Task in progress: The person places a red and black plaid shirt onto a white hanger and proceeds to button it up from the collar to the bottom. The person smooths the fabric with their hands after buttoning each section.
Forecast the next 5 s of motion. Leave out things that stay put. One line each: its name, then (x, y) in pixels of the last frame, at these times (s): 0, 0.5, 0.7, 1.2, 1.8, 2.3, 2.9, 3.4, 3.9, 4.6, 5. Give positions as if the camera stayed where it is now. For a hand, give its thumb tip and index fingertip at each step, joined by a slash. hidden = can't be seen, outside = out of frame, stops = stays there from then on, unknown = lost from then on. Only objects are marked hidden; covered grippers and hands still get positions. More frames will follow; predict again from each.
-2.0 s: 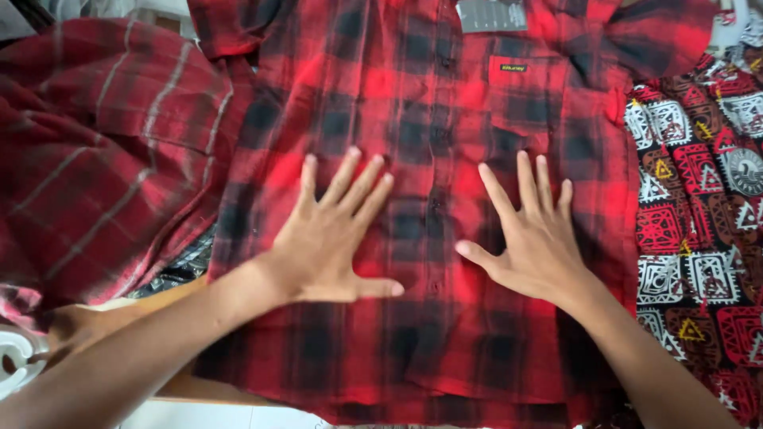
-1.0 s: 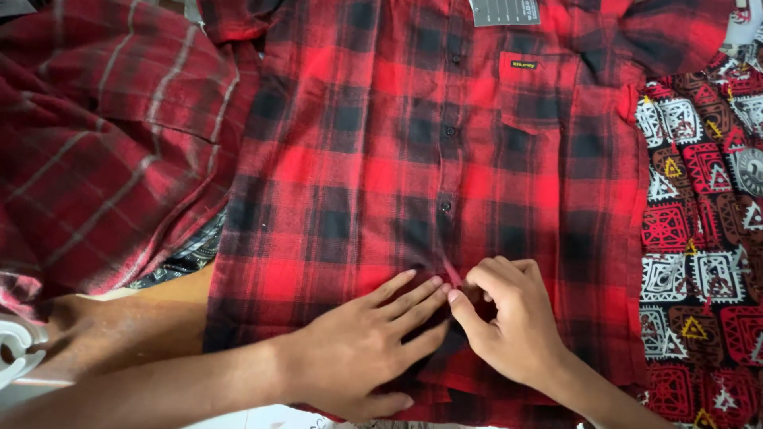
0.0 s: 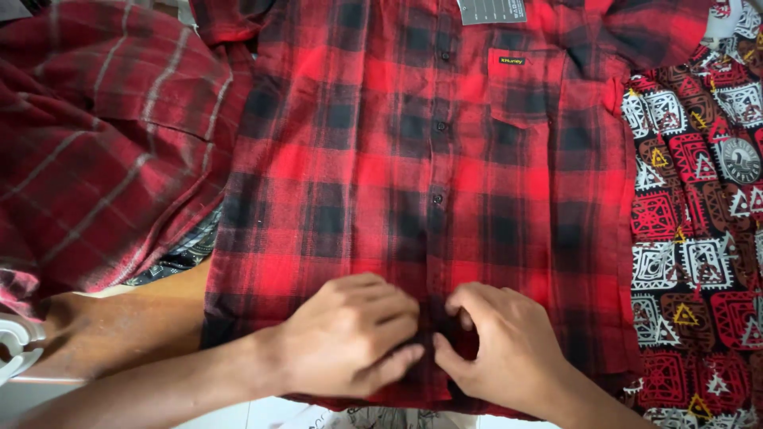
left hand: (425, 348)/(407, 334) (407, 334)/(398, 325) (396, 296)/(403, 207) (379, 281)/(383, 235) (423, 301)/(416, 289) (425, 297)/(429, 281) (433, 290)/(424, 281) (431, 288)/(427, 281) (430, 282)/(428, 278) (429, 278)/(428, 278) (443, 302)/(429, 280)
right hand: (435, 338)/(451, 316) (436, 387)/(441, 349) (414, 389)/(414, 325) (442, 284)/(426, 263) (447, 275)/(436, 277) (448, 277)/(440, 279) (442, 282)/(440, 284) (439, 278)/(438, 282) (438, 278)/(437, 280) (432, 284)/(438, 263) (436, 283)/(445, 268)

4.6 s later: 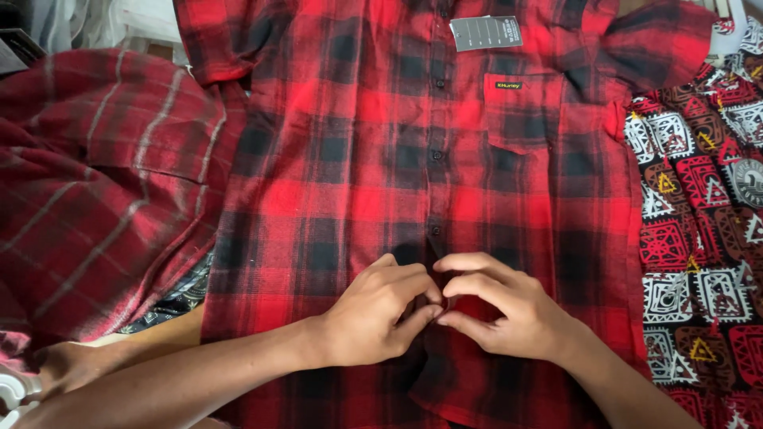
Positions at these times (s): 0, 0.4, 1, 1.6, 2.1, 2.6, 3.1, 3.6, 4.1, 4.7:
left hand: (437, 310)/(436, 310) (452, 335)/(437, 312) (435, 315)/(427, 316) (433, 312)/(429, 314) (434, 308)/(433, 310) (440, 338)/(441, 270) outside/(483, 389) (335, 394)/(337, 288) (391, 428)/(413, 362) (434, 424)/(446, 399)
right hand: (440, 316)/(445, 295) (444, 315)/(452, 300) (441, 317)/(449, 298) (437, 313)/(443, 292) (436, 308)/(449, 294) (459, 284)/(453, 227) (486, 248)/(479, 203) (514, 406)/(509, 299) (577, 339)/(599, 321) (667, 331)/(680, 338)

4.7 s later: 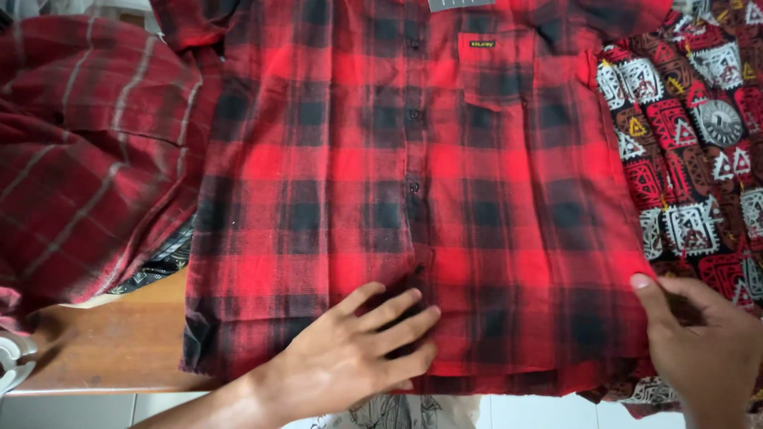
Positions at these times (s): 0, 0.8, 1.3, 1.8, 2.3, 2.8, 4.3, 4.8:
red and black plaid shirt: (412, 157) (402, 154) (402, 154) (402, 154) (402, 154) (402, 154) (408, 149) (440, 141)
left hand: (416, 377)/(427, 352) (399, 390)/(426, 316) (378, 331)/(404, 246) (336, 222)/(291, 138) (342, 156)/(292, 76) (340, 160)/(297, 80) (356, 154)/(312, 73) (325, 105)/(225, 12)
right hand: (644, 275)/(657, 282) (641, 259)/(668, 261) (410, 181)/(422, 115) (368, 143)/(370, 69) (240, 63)/outside outside outside unknown

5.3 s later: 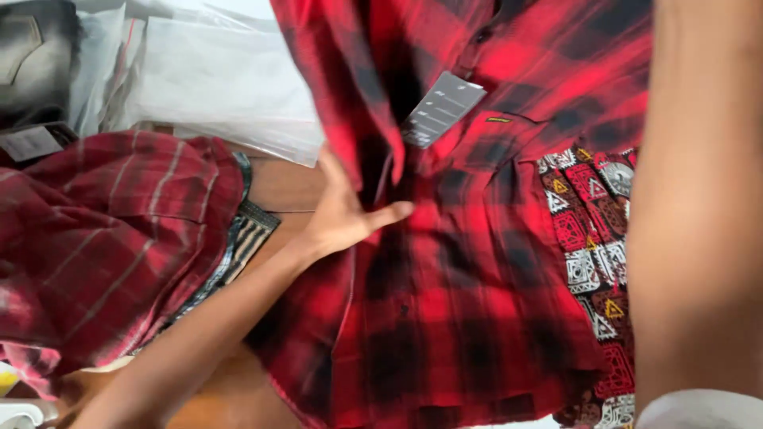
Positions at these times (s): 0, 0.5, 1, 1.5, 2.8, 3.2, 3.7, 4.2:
red and black plaid shirt: (459, 203) (626, 226) (643, 189) (712, 264) (712, 269) (716, 262) (711, 251) (726, 259)
white plastic hanger: hidden hidden hidden (652, 69) (600, 72) (594, 81) (578, 76) (600, 73)
left hand: (408, 206)/(342, 137) outside/(695, 426) outside unknown
right hand: (552, 41)/(560, 37) (685, 132)/(688, 132) unknown

